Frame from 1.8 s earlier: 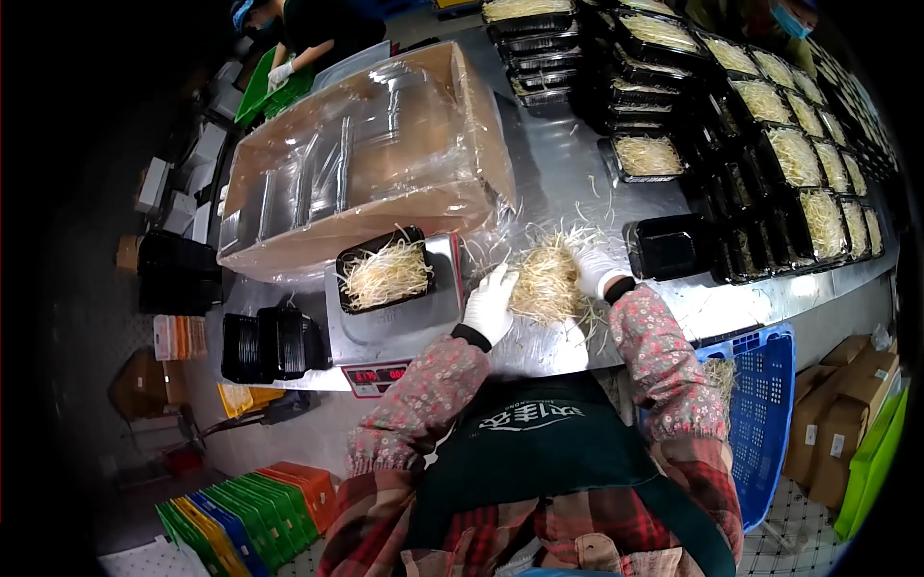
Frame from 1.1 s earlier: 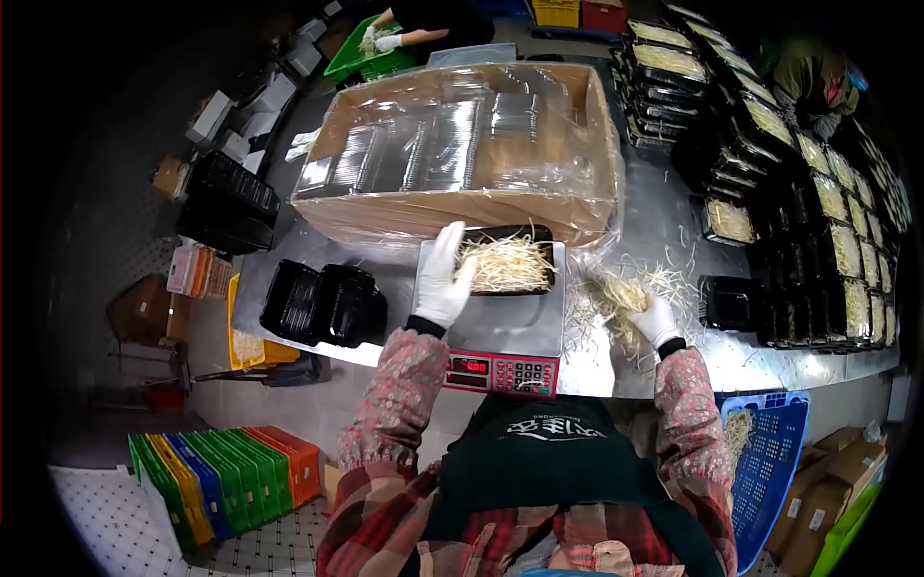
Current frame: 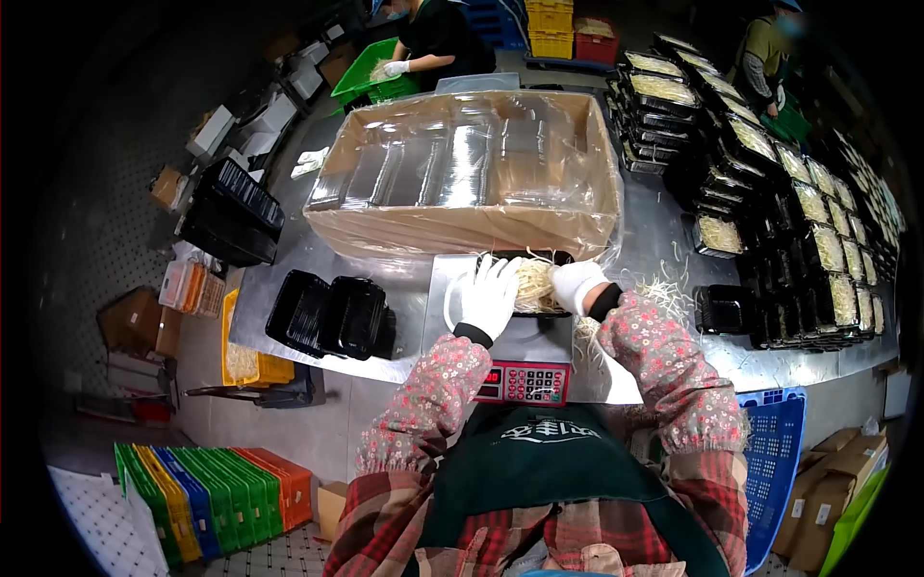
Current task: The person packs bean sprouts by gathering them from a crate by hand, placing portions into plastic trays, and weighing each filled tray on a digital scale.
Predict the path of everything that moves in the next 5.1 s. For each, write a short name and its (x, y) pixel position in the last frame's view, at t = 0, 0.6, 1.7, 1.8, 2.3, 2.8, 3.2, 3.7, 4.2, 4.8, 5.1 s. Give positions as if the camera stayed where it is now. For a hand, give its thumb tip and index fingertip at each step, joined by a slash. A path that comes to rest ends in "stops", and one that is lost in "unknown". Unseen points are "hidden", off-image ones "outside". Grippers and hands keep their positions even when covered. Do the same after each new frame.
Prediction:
clear plastic lid: hidden hidden hidden hidden hidden hidden hidden (545, 190) (538, 232) (537, 289) (573, 248)
loose bunch of bean sprouts: (537, 284) (626, 306) (651, 308) stops
left hand: (515, 283)/(516, 259) (422, 266)/(417, 246) (479, 276)/(461, 252) (523, 289)/(508, 253) (529, 316)/(514, 253) (525, 288)/(524, 271) (536, 280)/(534, 260) (550, 281)/(548, 263) (406, 213)/(448, 212) (482, 283)/(483, 271) (506, 267)/(505, 251)
right hand: (558, 284)/(559, 278) (640, 312)/(643, 290) (616, 298)/(623, 254) (587, 306)/(596, 253) (632, 283)/(634, 280) (530, 298)/(534, 267) (547, 249)/(546, 232) (550, 182)/(550, 182) (573, 233)/(557, 223) (588, 271)/(581, 254) (638, 229)/(627, 213)

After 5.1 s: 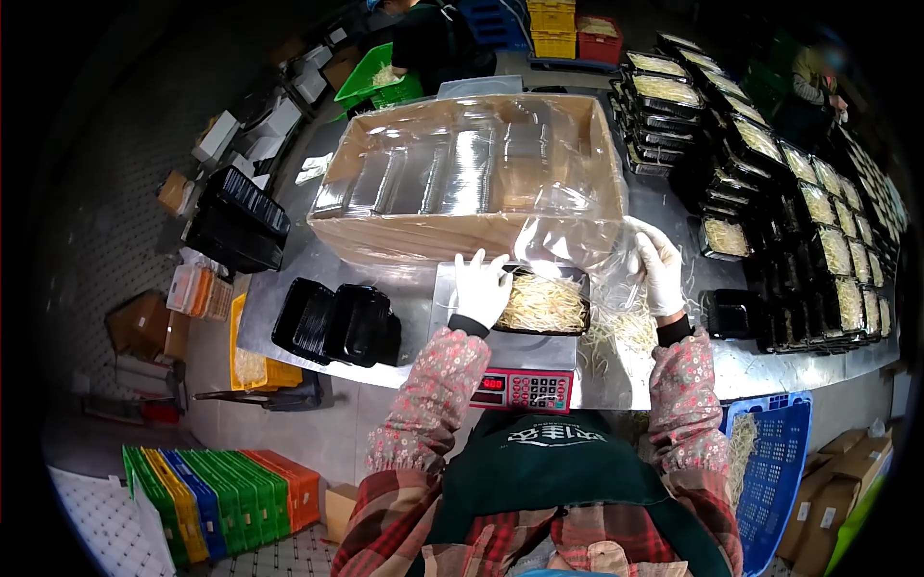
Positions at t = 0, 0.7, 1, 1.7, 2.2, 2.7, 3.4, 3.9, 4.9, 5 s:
black plastic tray of bean sprouts: (541, 301) (541, 301) (541, 301) (538, 302) (539, 299) (534, 294) (685, 263) (733, 229) stops
clear plastic lid: (575, 257) (597, 274) (539, 297) (538, 299) (539, 296) (534, 291) (686, 260) (735, 227) stops
loose bunch of bean sprouts: (624, 325) (624, 325) (624, 325) (624, 325) (624, 325) (624, 325) (624, 325) (718, 274) (642, 317) (626, 329)
left hand: (509, 275)/(508, 258) (436, 266)/(430, 249) (497, 278)/(492, 264) (497, 279)/(498, 276) (496, 323)/(495, 320) (535, 321)/(550, 326) (473, 287)/(452, 268) (673, 357)/(682, 327) (380, 332)/(359, 326) (372, 332)/(362, 327)
right hand: (640, 237)/(629, 221) (627, 264)/(620, 247) (578, 276)/(581, 264) (571, 272)/(572, 276) (582, 315)/(590, 315) (509, 271)/(520, 240) (707, 263)/(709, 262) (728, 252)/(728, 252) (584, 341)/(577, 317) (602, 338)/(595, 328)

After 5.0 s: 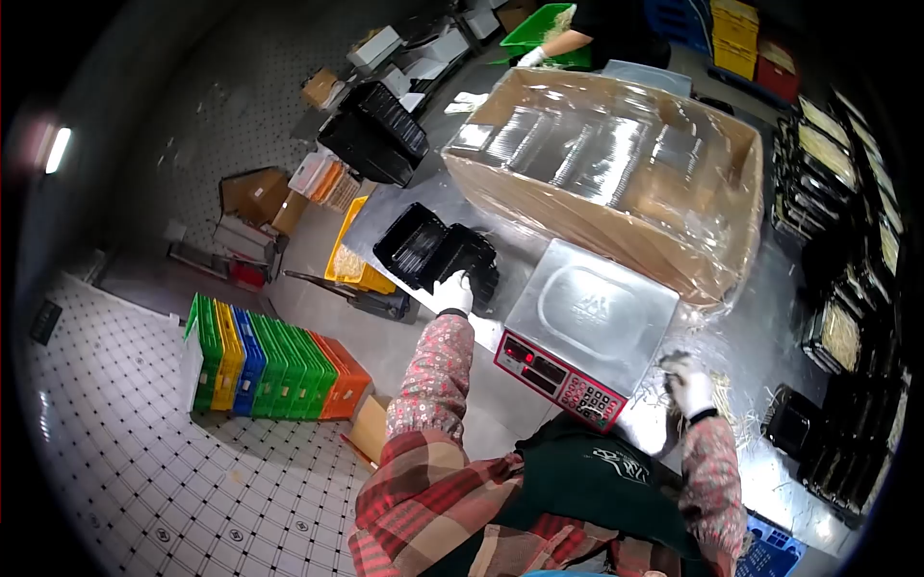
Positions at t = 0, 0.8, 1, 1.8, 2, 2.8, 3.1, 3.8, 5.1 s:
black plastic tray: (462, 260) (596, 288) (600, 293) (600, 293) (600, 293) (600, 293) (600, 293) (600, 293) hidden
loose bunch of bean sprouts: (693, 387) (714, 407) (717, 408) (720, 425) (724, 438) (819, 449) (809, 433) (798, 408) (798, 408)
left hand: (468, 277)/(461, 269) (629, 392)/(661, 361) (670, 418)/(723, 417) (696, 395)/(704, 393) (708, 418)/(732, 413) (729, 398)/(736, 386) (743, 400)/(757, 372) (698, 466)/(724, 457) outside/(726, 571)
right hand: (671, 381)/(670, 368) (712, 445)/(758, 434) (684, 439)/(738, 407) (735, 448)/(741, 447) (725, 441)/(746, 428) (806, 461)/(823, 444) (804, 449)/(827, 420) (790, 437)/(793, 445) outside

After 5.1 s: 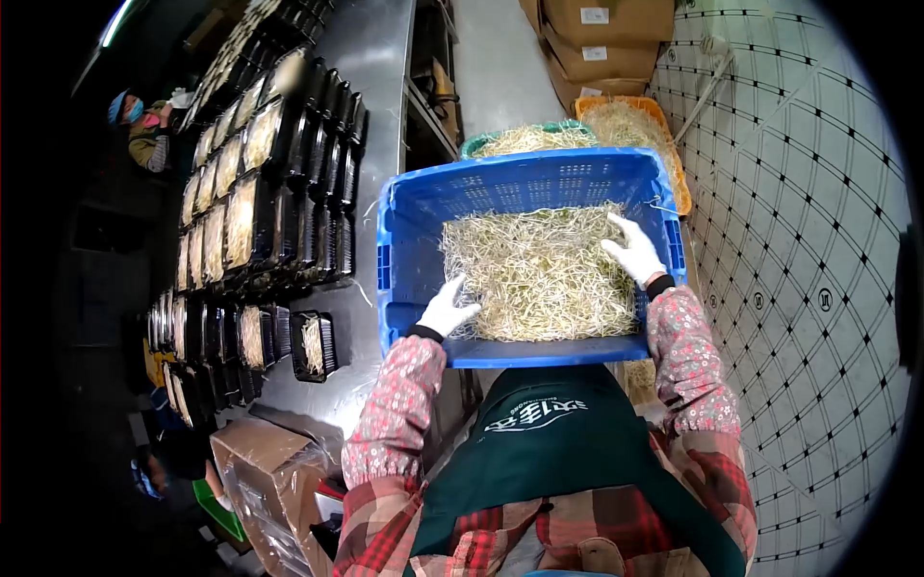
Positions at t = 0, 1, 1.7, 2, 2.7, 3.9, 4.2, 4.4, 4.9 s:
left hand: (477, 308)/(460, 275) (517, 316)/(518, 311) (460, 272)/(458, 258) (499, 313)/(498, 300) (496, 298)/(495, 290) (511, 335)/(524, 321) (523, 325)/(542, 291) (515, 283)/(515, 273) (475, 263)/(472, 245)
right hand: (604, 243)/(611, 215) (495, 283)/(517, 259) (586, 214)/(580, 205) (563, 268)/(557, 258) (597, 284)/(590, 267) (587, 321)/(567, 310) (577, 308)/(553, 293) (576, 265)/(570, 244) (554, 240)/(560, 224)

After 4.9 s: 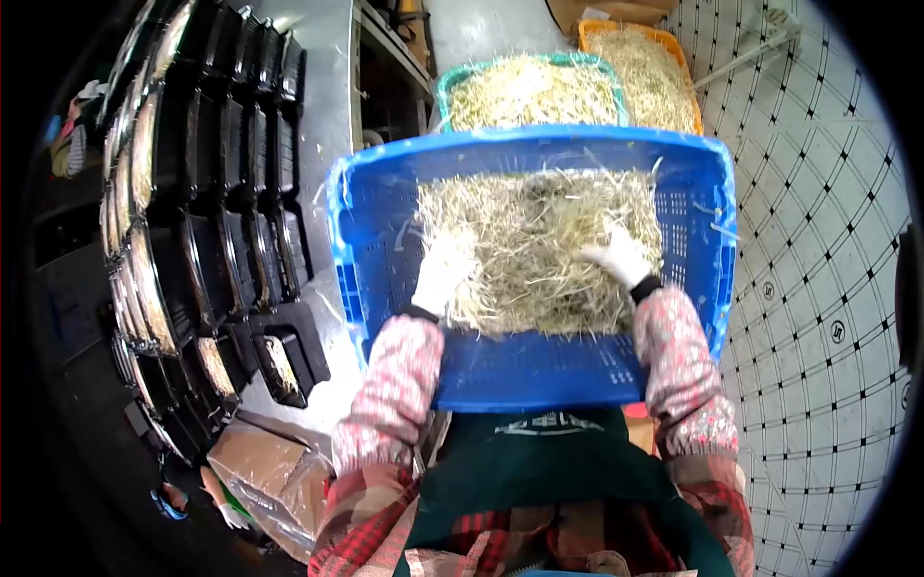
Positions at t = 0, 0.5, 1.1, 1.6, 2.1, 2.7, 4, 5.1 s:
handful of bean sprouts: hidden hidden hidden hidden (510, 243) (489, 252) (540, 211) (485, 241)
left hand: (469, 265)/(463, 236) (450, 270)/(444, 248) (495, 261)/(483, 226) (500, 321)/(515, 285) (477, 272)/(477, 240) (480, 254)/(486, 250) (474, 296)/(475, 278) (358, 453)/(353, 442)
right hand: (581, 251)/(586, 220) (576, 249)/(580, 222) (532, 247)/(540, 208) (548, 293)/(528, 276) (538, 243)/(539, 217) (489, 266)/(493, 247) (556, 224)/(555, 220) (510, 255)/(501, 202)

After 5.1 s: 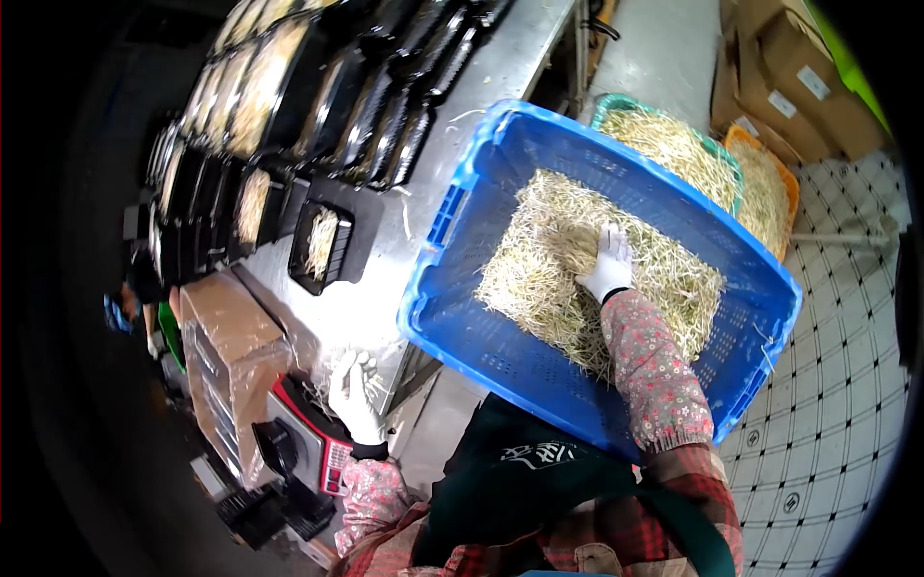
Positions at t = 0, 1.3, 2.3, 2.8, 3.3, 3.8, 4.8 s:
handful of bean sprouts: (577, 250) (396, 321) (264, 467) (261, 460) (249, 483) (249, 483) (251, 448)
left hand: (355, 366)/(354, 353) (268, 453)/(263, 452) (282, 455)/(267, 449) (287, 445)/(268, 434) (283, 454)/(259, 443) (281, 477)/(255, 472) (277, 446)/(267, 433)
right hand: (585, 274)/(605, 227) (440, 325)/(433, 280) (288, 456)/(269, 446) (284, 440)/(264, 426) (235, 451)/(236, 447) (246, 433)/(236, 421) (276, 452)/(280, 447)

